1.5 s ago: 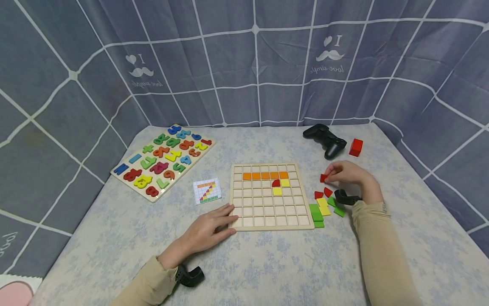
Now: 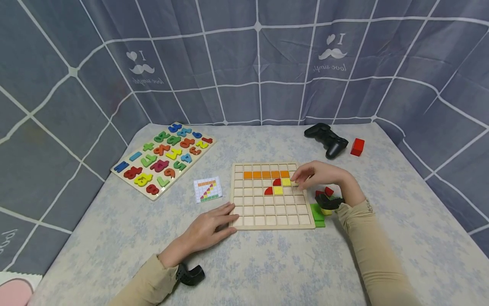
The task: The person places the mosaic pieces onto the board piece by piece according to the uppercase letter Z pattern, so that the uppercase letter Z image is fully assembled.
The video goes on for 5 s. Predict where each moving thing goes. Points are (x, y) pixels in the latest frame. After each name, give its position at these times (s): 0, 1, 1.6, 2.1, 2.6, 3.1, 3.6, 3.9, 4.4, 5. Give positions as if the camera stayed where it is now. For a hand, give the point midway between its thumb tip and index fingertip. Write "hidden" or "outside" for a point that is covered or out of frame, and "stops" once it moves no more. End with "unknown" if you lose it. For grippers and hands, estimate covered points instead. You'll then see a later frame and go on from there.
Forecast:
yellow square tile: (323, 202) (323, 202) (323, 200) (313, 193) (276, 194) (269, 200) stops
right hand: (294, 186) (320, 198) (323, 201) (312, 195) (276, 193) (270, 199) (295, 186) (308, 187) (315, 193) (314, 194)

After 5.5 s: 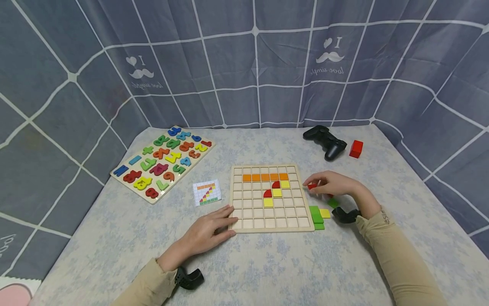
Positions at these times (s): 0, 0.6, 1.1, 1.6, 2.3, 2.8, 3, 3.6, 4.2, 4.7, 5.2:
red quarter-circle tile: (312, 186) (267, 198) (258, 203) stops
yellow square tile: (325, 213) (325, 213) (325, 213) (325, 213) (325, 213) (325, 213) (324, 213) (324, 212) (299, 205) (258, 212) (258, 213)
right hand: (305, 191) (266, 198) (256, 202) (280, 187) (317, 197) (322, 209) (322, 211) (323, 213) (297, 207) (256, 210) (268, 205)

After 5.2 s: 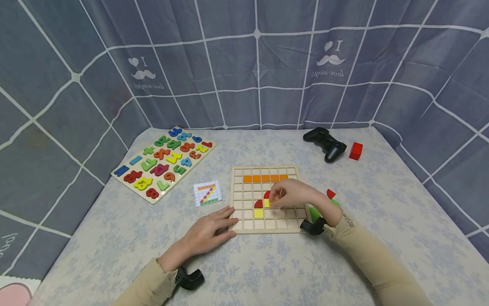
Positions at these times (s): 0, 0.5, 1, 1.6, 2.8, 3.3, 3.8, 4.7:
red quarter-circle tile: (331, 194) (331, 194) (331, 194) (330, 193) (315, 183) (269, 191) (249, 214) (248, 214)
right hand: (269, 206) (303, 185) (320, 183) (326, 190) (315, 185) (266, 195) (245, 213) (305, 202)

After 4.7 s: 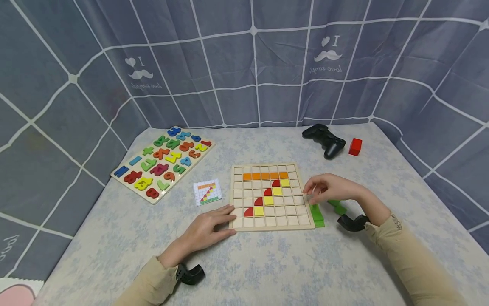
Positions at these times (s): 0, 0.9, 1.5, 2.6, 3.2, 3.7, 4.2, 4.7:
green square tile: (315, 208) (313, 207) (314, 207) (249, 221) stops
right hand: (305, 199) (311, 206) (313, 208) (247, 218) (262, 212) (300, 201) (311, 209) (312, 210)

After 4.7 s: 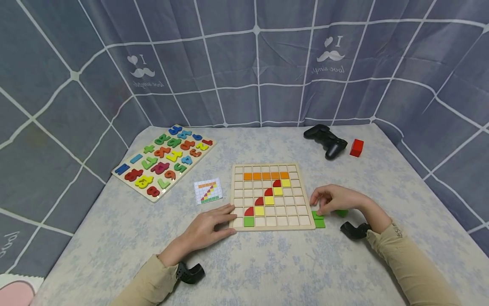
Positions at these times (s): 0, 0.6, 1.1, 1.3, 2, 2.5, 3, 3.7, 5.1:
green square tile: (318, 215) (317, 215) (317, 215) (319, 215) (273, 212) (260, 222) stops
right hand: (313, 211) (314, 213) (315, 215) (317, 215) (269, 210) (257, 219) (290, 213) (318, 217) (319, 225)

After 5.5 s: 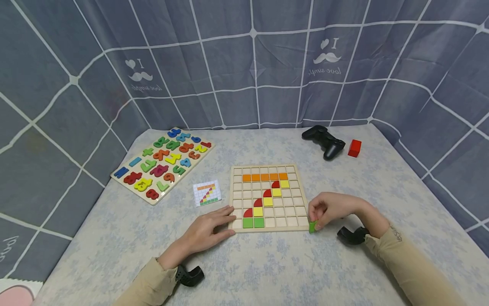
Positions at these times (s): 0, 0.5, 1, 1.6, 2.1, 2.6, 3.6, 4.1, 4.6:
green square tile: (313, 226) (272, 218) (270, 222) stops
green square tile: (334, 201) (334, 201) (334, 201) hidden hidden (332, 200) (332, 200) (292, 213) (281, 222)
right hand: (313, 227) (269, 218) (274, 222) (305, 213) (320, 203) (329, 202) (328, 201) (292, 213) (282, 220)

